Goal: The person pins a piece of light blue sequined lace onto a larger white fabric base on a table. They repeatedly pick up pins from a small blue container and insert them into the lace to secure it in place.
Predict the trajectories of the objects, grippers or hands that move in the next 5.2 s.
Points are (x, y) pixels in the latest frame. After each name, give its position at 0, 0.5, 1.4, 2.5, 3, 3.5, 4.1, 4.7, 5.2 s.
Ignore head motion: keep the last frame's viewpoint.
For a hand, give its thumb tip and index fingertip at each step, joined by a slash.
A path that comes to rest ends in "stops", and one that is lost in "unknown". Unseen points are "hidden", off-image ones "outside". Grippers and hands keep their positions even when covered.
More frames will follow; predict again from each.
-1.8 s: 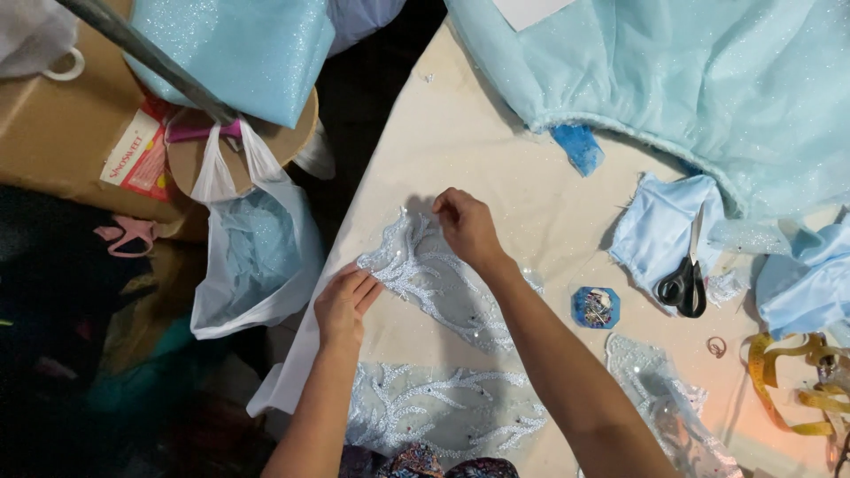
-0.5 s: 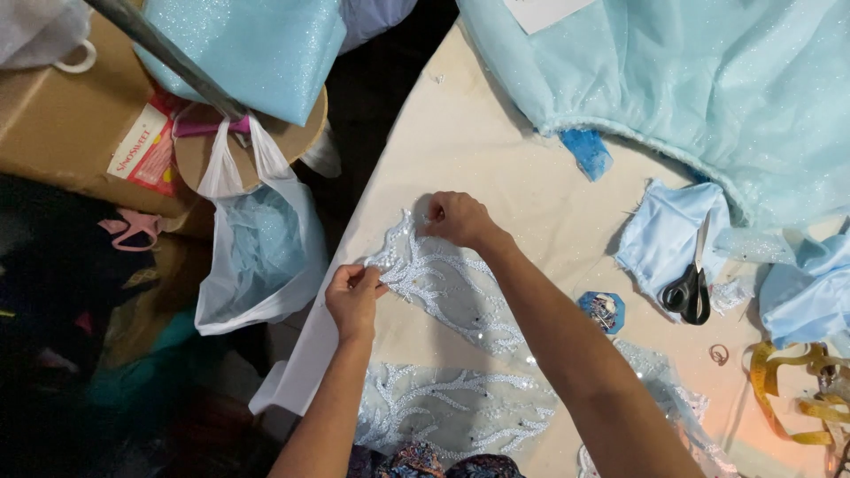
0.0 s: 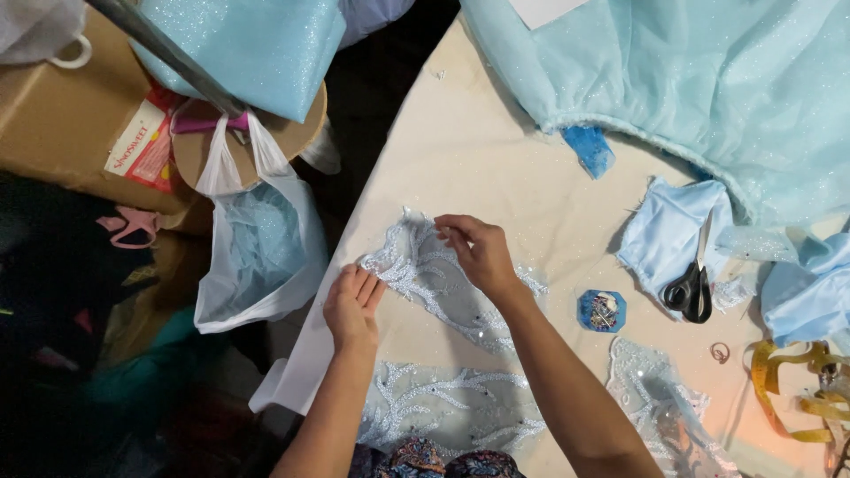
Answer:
light blue sequined lace piece: (449, 284) (466, 282) (467, 282) (452, 287) (466, 278) (449, 280) (468, 278) stops
small straight pin: (436, 226) (403, 247) (387, 254) (428, 231) (410, 282) (453, 261) (421, 270) (409, 276) (412, 270)
left hand: (350, 266)/(353, 264) (377, 264)/(368, 263) (377, 263)/(367, 262) (373, 263)/(367, 264) (398, 276)/(384, 278) (396, 277)/(387, 276) (389, 281)/(382, 276) (392, 278)/(384, 272) (400, 290)/(390, 287)
right hand: (450, 231)/(436, 223) (409, 259)/(404, 242) (381, 255)/(391, 250) (433, 238)/(430, 230) (411, 287)/(415, 277) (458, 258)/(460, 260) (421, 270)/(427, 272) (411, 278)/(417, 276) (414, 273)/(415, 273)

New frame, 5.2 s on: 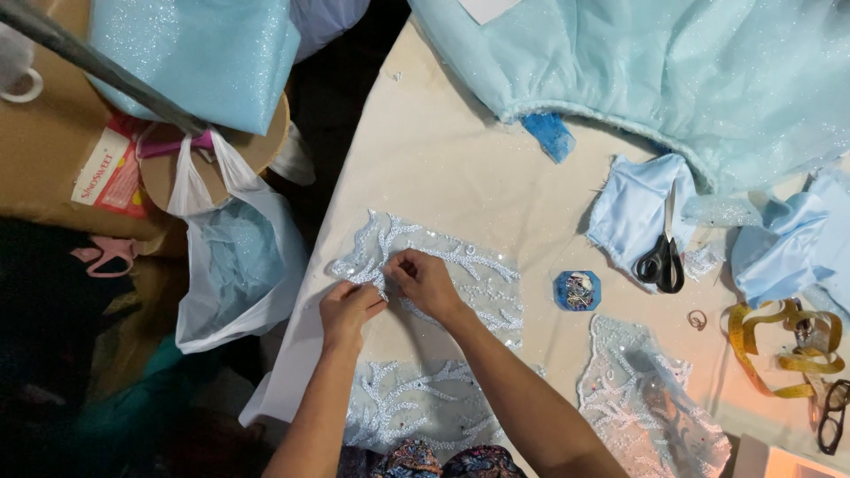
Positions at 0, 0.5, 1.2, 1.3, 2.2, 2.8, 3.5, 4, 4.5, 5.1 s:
light blue sequined lace piece: (445, 272) (450, 278) (436, 278) (435, 279) (443, 281) (446, 279) (450, 285) (456, 287) (465, 290) (467, 291)
small straight pin: hidden hidden hidden hidden (603, 283) (558, 342) (523, 326) (521, 325) (515, 326) (500, 309)
left hand: (377, 291)/(367, 290) (377, 289)/(367, 288) (382, 296)/(380, 301) (388, 297)/(388, 304) (460, 307)/(445, 316) (467, 343)/(459, 350) (504, 284)/(511, 275) (506, 293)/(516, 291) (511, 298)/(520, 297) (529, 309)/(522, 295)
right hand: (387, 272)/(389, 273) (390, 268)/(391, 265) (589, 305)/(590, 292) (585, 304)/(585, 292) (602, 285)/(600, 286) (559, 349)/(559, 343) (522, 329)/(522, 332) (521, 324)/(522, 330) (516, 327)/(516, 336) (503, 309)/(497, 315)

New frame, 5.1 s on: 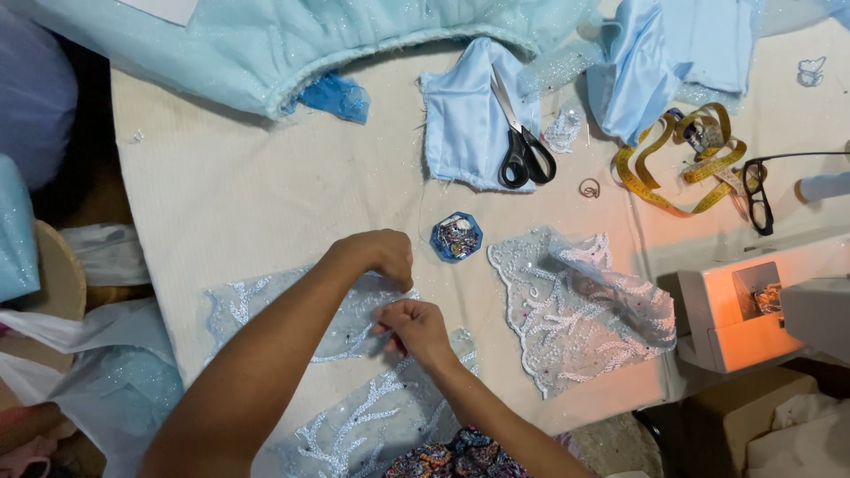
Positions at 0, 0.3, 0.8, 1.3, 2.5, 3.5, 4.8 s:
light blue sequined lace piece: (335, 316) (333, 314) (333, 305) (330, 305) (320, 304) (327, 301) (316, 294)
small straight pin: hidden hidden hidden (465, 234) (367, 275) (361, 267) hidden
left hand: (404, 295)/(400, 279) (401, 288)/(402, 275) (408, 241)/(386, 247) (362, 272)/(359, 244) (382, 250)/(377, 243) (392, 247)/(378, 249) (264, 289)/(241, 294)
right hand: (378, 312)/(378, 318) (376, 304)/(376, 308) (448, 260)/(454, 251) (469, 239)/(470, 234) (366, 279)/(372, 271) (365, 271)/(360, 262) (475, 366)/(482, 348)

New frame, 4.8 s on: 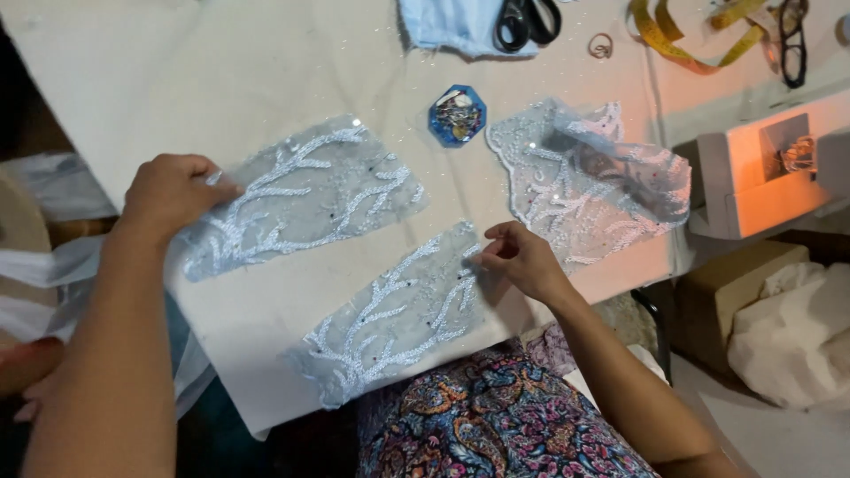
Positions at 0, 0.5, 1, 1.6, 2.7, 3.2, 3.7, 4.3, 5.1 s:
light blue sequined lace piece: (303, 197) (300, 193) (297, 197) (298, 194) (293, 195) (284, 192) (283, 191) (284, 195) (301, 192)
light blue sequined lace piece: (393, 313) (412, 282) (401, 287) stops
small straight pin: hidden hidden hidden (471, 106) (349, 136) (331, 148) (323, 158) (322, 160) hidden
left hand: (241, 190)/(217, 198) (227, 199)/(207, 193) (236, 203)/(198, 182) (273, 168)/(269, 151) (326, 133)/(324, 131) (310, 147)/(319, 132) (326, 134)/(323, 125) (319, 132)/(327, 122) (263, 177)/(265, 155)
right hand: (482, 256)/(487, 239) (472, 234)/(489, 222) (488, 114)/(485, 109) (476, 107)/(474, 105) (361, 143)/(347, 128) (334, 151)/(332, 146) (323, 163)/(325, 154) (325, 160)/(324, 153) (463, 117)/(463, 111)

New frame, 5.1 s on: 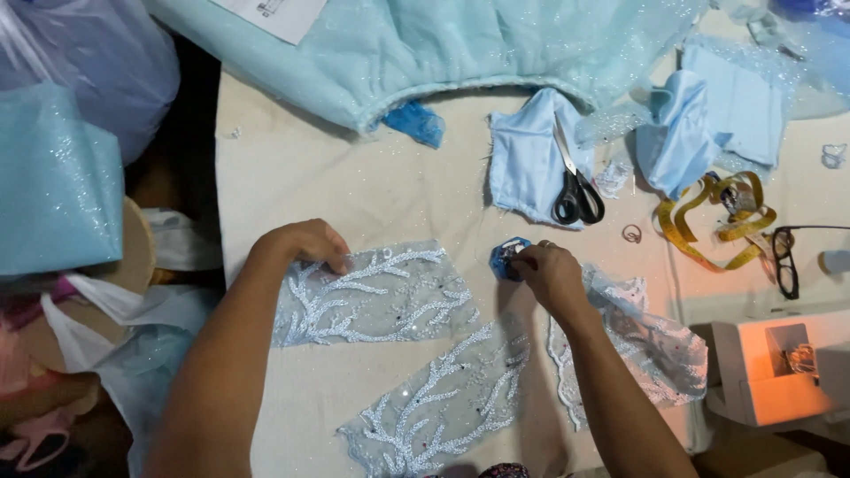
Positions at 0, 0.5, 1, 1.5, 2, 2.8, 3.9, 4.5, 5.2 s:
small straight pin: hidden (522, 260) (524, 250) (477, 235) (448, 247) (362, 283) hidden hidden hidden
left hand: (346, 278)/(348, 260) (344, 281)/(350, 263) (343, 279)/(348, 261) (342, 276)/(348, 261) (344, 277)/(350, 261) (356, 269)/(357, 261) (316, 284)/(307, 283) (282, 306)/(282, 282) (299, 298)/(300, 281)
right hand: (517, 266)/(517, 261) (527, 266)/(524, 259) (528, 251)/(527, 246) (482, 242)/(477, 233) (449, 249)/(463, 245) (365, 291)/(364, 290) (491, 253)/(490, 245) (514, 260)/(515, 252) (532, 245)/(528, 234)

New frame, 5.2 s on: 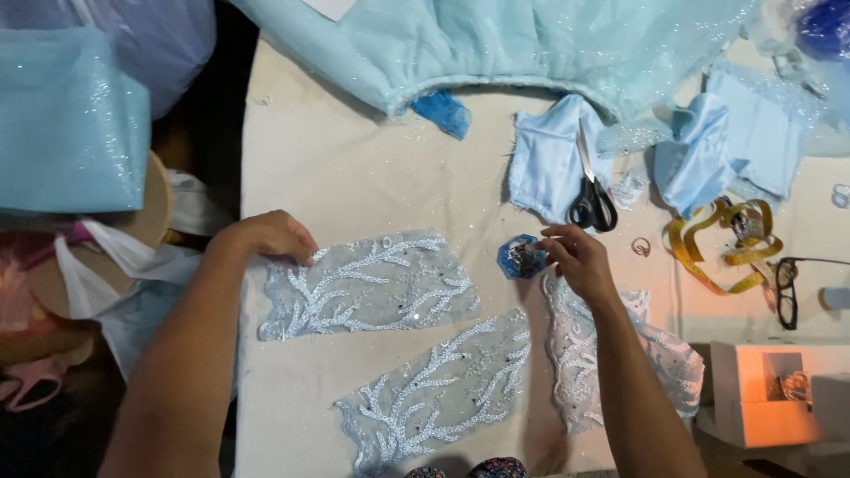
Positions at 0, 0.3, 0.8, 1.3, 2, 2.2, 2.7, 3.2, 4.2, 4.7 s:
small straight pin: (541, 239) (536, 240) (392, 276) (324, 279) (319, 272) (335, 256) hidden hidden hidden hidden
left hand: (312, 269)/(313, 253) (308, 268)/(312, 250) (323, 261)/(322, 253) (326, 257)/(322, 253) (317, 256)/(324, 250) (317, 253)/(322, 248) (290, 217)/(288, 248) (277, 269)/(285, 252) (287, 267)/(284, 261) (288, 262)/(286, 262)
right hand: (546, 244)/(544, 232) (538, 243)/(540, 237) (395, 274)/(403, 273) (323, 285)/(332, 283) (317, 278)/(328, 271) (334, 256)/(353, 255) (500, 230)/(507, 221) (498, 229)/(503, 219) (294, 288)/(300, 284) (288, 291)/(295, 286)

